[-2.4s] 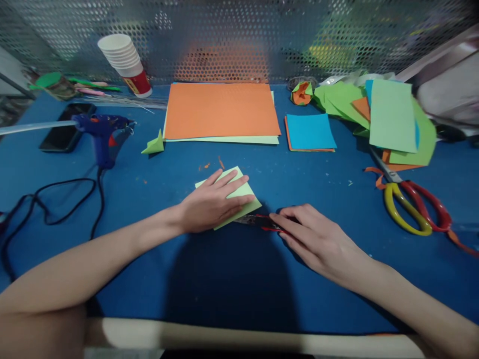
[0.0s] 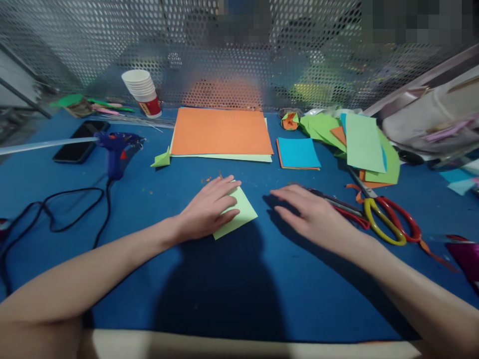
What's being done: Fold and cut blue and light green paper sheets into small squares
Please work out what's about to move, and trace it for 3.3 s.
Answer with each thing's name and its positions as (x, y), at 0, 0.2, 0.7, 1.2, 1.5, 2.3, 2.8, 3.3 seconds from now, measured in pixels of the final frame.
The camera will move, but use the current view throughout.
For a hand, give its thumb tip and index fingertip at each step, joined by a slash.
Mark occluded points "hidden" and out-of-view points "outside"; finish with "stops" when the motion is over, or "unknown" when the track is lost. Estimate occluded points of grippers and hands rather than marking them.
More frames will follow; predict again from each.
light green paper square: (234, 210) (229, 209) (224, 188) (235, 187) (242, 180) (294, 154) stops
small green folded origami piece: (162, 160) (162, 160) (162, 160) (162, 160) (162, 160) (162, 160) (168, 155) (206, 160)
left hand: (235, 208)/(233, 206) (217, 179)/(223, 184) (198, 157)/(203, 163) (218, 174)/(212, 168) (219, 170)/(212, 172) (219, 184)/(225, 184) (162, 158)/(163, 161) (200, 171)/(206, 175)
right hand: (278, 206)/(269, 194) (247, 220)/(239, 190) (251, 196)/(248, 202) (260, 185)/(262, 201) (258, 187)/(270, 201) (311, 171)/(305, 163) (287, 183)/(277, 174) (295, 176)/(287, 170)

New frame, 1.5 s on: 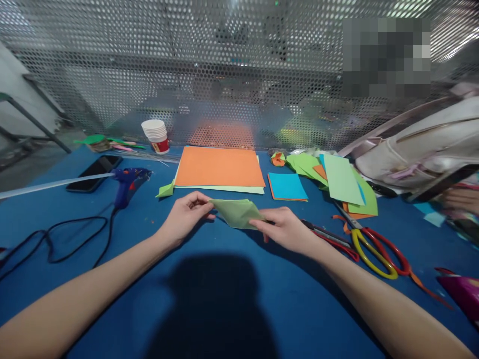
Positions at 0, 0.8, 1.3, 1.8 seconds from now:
light green paper square: (238, 212) (284, 187) stops
small green folded origami piece: (165, 190) (165, 190) (172, 186) (206, 192)
left hand: (218, 203)/(212, 205) (218, 215)/(223, 215) (168, 189)/(168, 192) (201, 202)/(206, 205)
right hand: (252, 219)/(263, 232) (301, 203)/(295, 195) (279, 214)/(270, 206) (286, 208)/(279, 202)

